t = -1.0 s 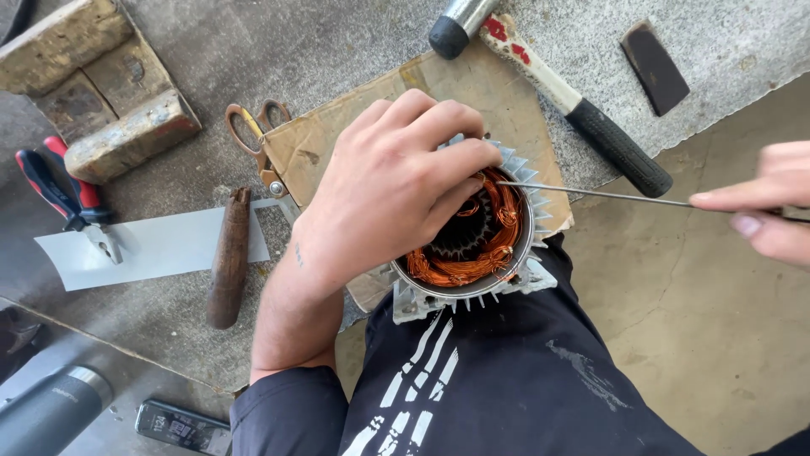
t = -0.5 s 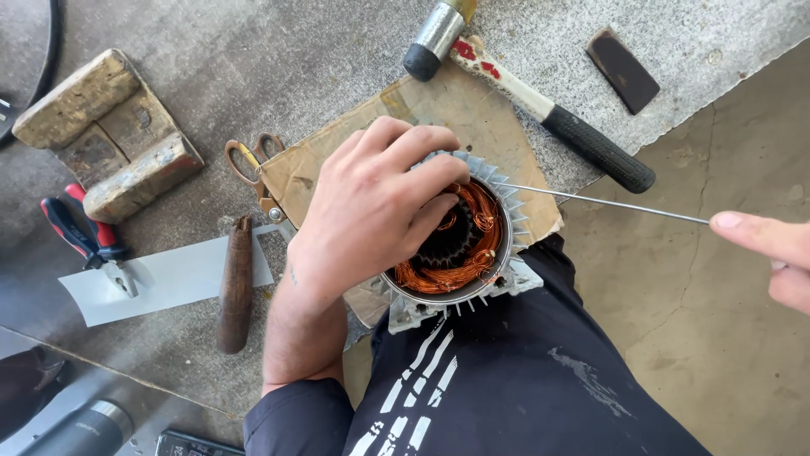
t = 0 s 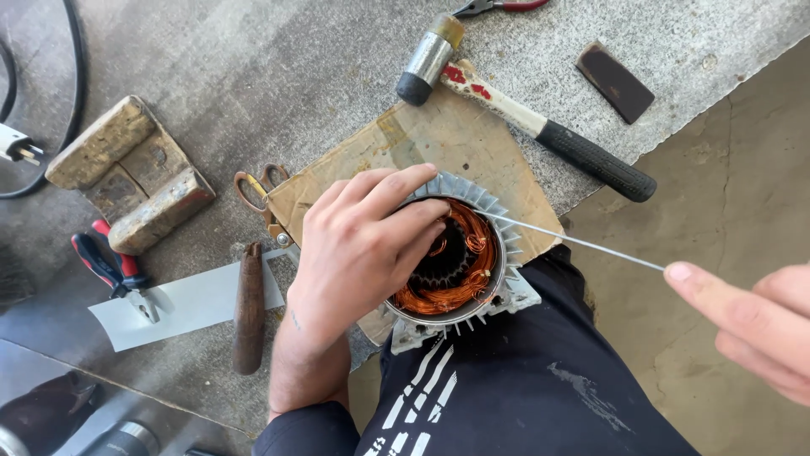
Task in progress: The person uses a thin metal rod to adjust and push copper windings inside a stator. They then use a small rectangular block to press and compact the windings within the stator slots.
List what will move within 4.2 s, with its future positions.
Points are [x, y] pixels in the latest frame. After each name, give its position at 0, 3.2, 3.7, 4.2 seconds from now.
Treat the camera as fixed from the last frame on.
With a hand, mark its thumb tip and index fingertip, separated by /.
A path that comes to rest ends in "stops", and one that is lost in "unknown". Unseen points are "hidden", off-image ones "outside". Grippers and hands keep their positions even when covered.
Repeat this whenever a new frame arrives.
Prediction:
finned motor stator with copper windings: [449, 260] [438, 257] stops
thin metal rod: [589, 244] hidden hidden [588, 270]
left hand: [446, 217]/[443, 208] [436, 211]/[427, 214] [434, 210]/[429, 211] [429, 217]/[426, 216]

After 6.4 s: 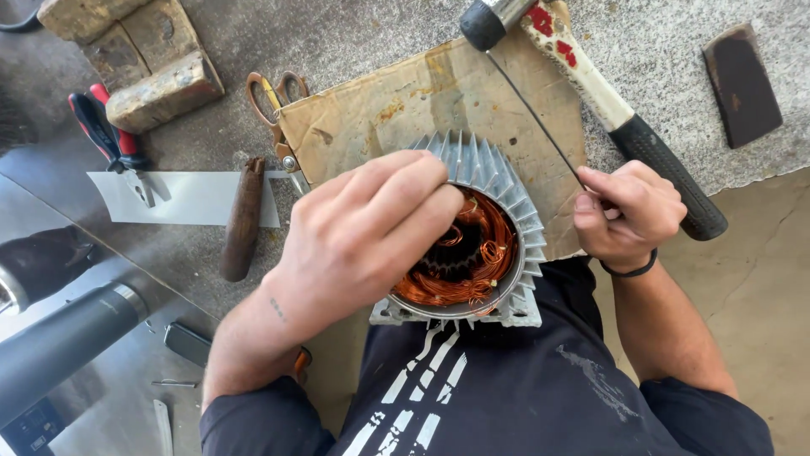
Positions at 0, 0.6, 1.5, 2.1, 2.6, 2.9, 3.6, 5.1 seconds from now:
finned motor stator with copper windings: [461, 238] [423, 240] [466, 229] [485, 229] [453, 230] [455, 230] [457, 215] [419, 247]
thin metal rod: [544, 130] [545, 113] [545, 88] [568, 79] [484, 82] [486, 85] [492, 73] [475, 84]
left hand: [436, 189]/[444, 201] [461, 295]/[468, 298] [372, 280]/[379, 277] [324, 234]/[337, 196] [325, 231]/[380, 143] [335, 241]/[403, 150] [341, 225]/[410, 153] [329, 232]/[391, 155]
right hand: [587, 186]/[583, 172] [582, 185]/[586, 163] [589, 156]/[588, 150] [618, 156]/[617, 173] [519, 175]/[541, 133] [522, 155]/[531, 139] [531, 143]/[539, 133] [759, 61]/outside

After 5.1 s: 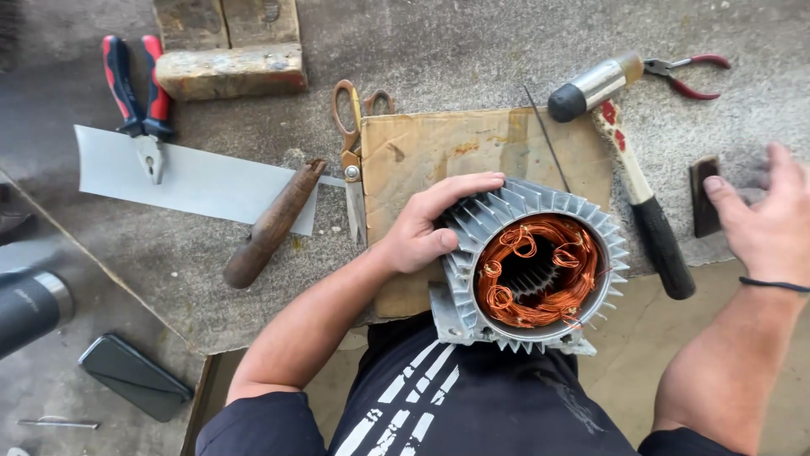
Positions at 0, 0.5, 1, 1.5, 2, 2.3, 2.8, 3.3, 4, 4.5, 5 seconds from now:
finned motor stator with copper windings: [529, 266] [532, 255] [529, 244] [545, 256] [536, 274] [527, 265] [499, 235] [485, 226] [478, 219] stops
small dark rectangular block: [705, 196] [694, 185] [705, 212] [653, 302] [668, 340] [642, 285] [590, 272] [584, 275] [595, 266] [564, 264] [592, 258]
left hand: [453, 239]/[496, 184] [456, 232]/[499, 183] [452, 234]/[492, 189] [607, 229]/[655, 208] [601, 261]/[607, 243] [564, 193]/[568, 194] [563, 156]/[608, 177] [554, 156]/[581, 200] [550, 149]/[573, 197] stops
right hand: [714, 181]/[773, 145] [679, 190]/[711, 171] [716, 209]/[735, 189] [671, 260]/[651, 233] [612, 371]/[651, 287] [625, 293]/[627, 254] [590, 279]/[581, 238] [586, 254]/[577, 229] [588, 266]/[566, 215] [569, 231]/[559, 209] [588, 248]/[566, 207]

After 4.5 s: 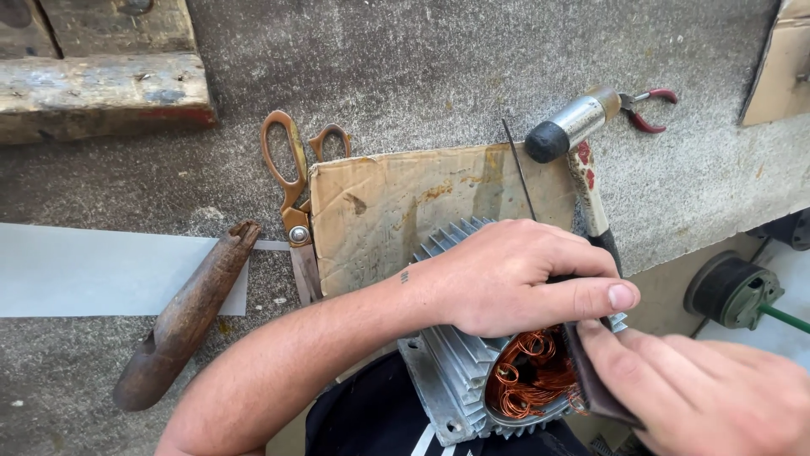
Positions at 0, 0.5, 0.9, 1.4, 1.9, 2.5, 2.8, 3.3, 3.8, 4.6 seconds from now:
finned motor stator with copper windings: [506, 352] [506, 342] [505, 344] [498, 335] [524, 341] [518, 338] [503, 334] [501, 340] [497, 341] [538, 396]
small dark rectangular block: [595, 377] [624, 371] [591, 373] [605, 361] [611, 396] [587, 355] [592, 374] [621, 355] [592, 364] hidden
left hand: [624, 296]/[605, 311] [620, 290]/[603, 309] [623, 291]/[608, 307] [610, 279]/[591, 298] [617, 282]/[604, 302] [617, 279]/[616, 299] [614, 281]/[601, 298] [607, 278]/[594, 306] [603, 274]/[569, 301] [544, 425]/[528, 346]
right hand: [616, 360]/[587, 314] [636, 380]/[596, 314] [595, 365]/[584, 319] [635, 354]/[572, 321] [659, 434]/[641, 406] [620, 376]/[597, 339] [619, 380]/[577, 322] [631, 374]/[582, 316] [611, 346]/[550, 317] [601, 309]/[590, 319]

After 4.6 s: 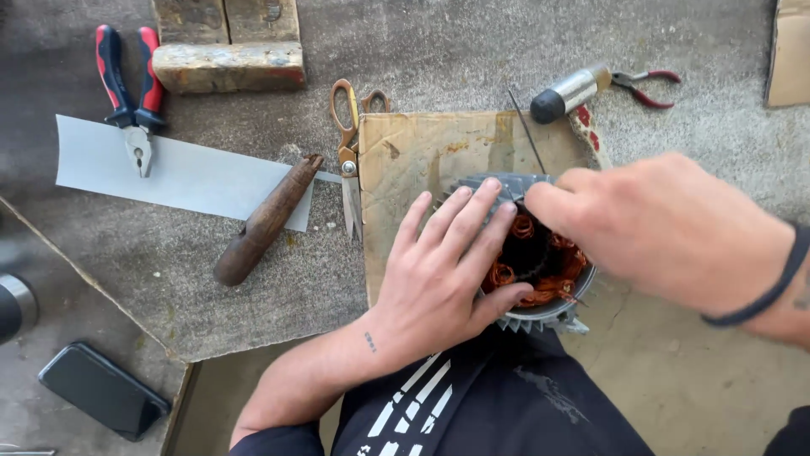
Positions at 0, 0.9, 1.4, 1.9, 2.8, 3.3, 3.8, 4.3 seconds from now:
finned motor stator with copper windings: [521, 253] [524, 268] [520, 265] [529, 264] [494, 267] [500, 273] [492, 273] [510, 270]
small dark rectangular block: hidden hidden hidden hidden [499, 223] [516, 228] [485, 244] [517, 229]
left hand: [530, 284]/[509, 206] [479, 245]/[508, 184] [508, 271]/[493, 233] [513, 304]/[495, 248] [503, 182]/[548, 172] [499, 185]/[544, 178] [501, 189]/[540, 183] [507, 190]/[554, 181]
right hand: [592, 212]/[580, 216] [549, 211]/[554, 231] [546, 218]/[555, 231] [507, 233]/[540, 230] [486, 320]/[515, 242] [497, 251]/[567, 231] [465, 259]/[524, 245] [500, 246]/[566, 241]

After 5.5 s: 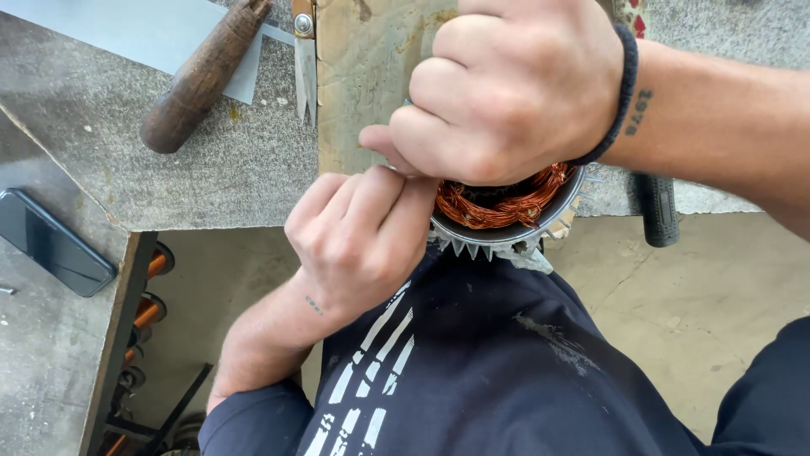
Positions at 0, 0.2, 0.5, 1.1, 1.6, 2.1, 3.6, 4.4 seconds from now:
finned motor stator with copper windings: [500, 190] [491, 174] [481, 179] [452, 137] [414, 140] [421, 153] [523, 141] [534, 155]
left hand: [407, 166]/[421, 201] [426, 168]/[435, 162] [405, 167]/[425, 198] [427, 179]/[406, 228] [423, 192]/[409, 227] [433, 218]/[402, 231] [488, 87]/[542, 53] [497, 86]/[564, 53]
right hand: [359, 130]/[465, 126] [378, 120]/[475, 104] [347, 150]/[457, 134] [338, 151]/[450, 117] [333, 172]/[422, 127] [342, 220]/[412, 156] [413, 202]/[432, 236] [459, 256]/[477, 273]

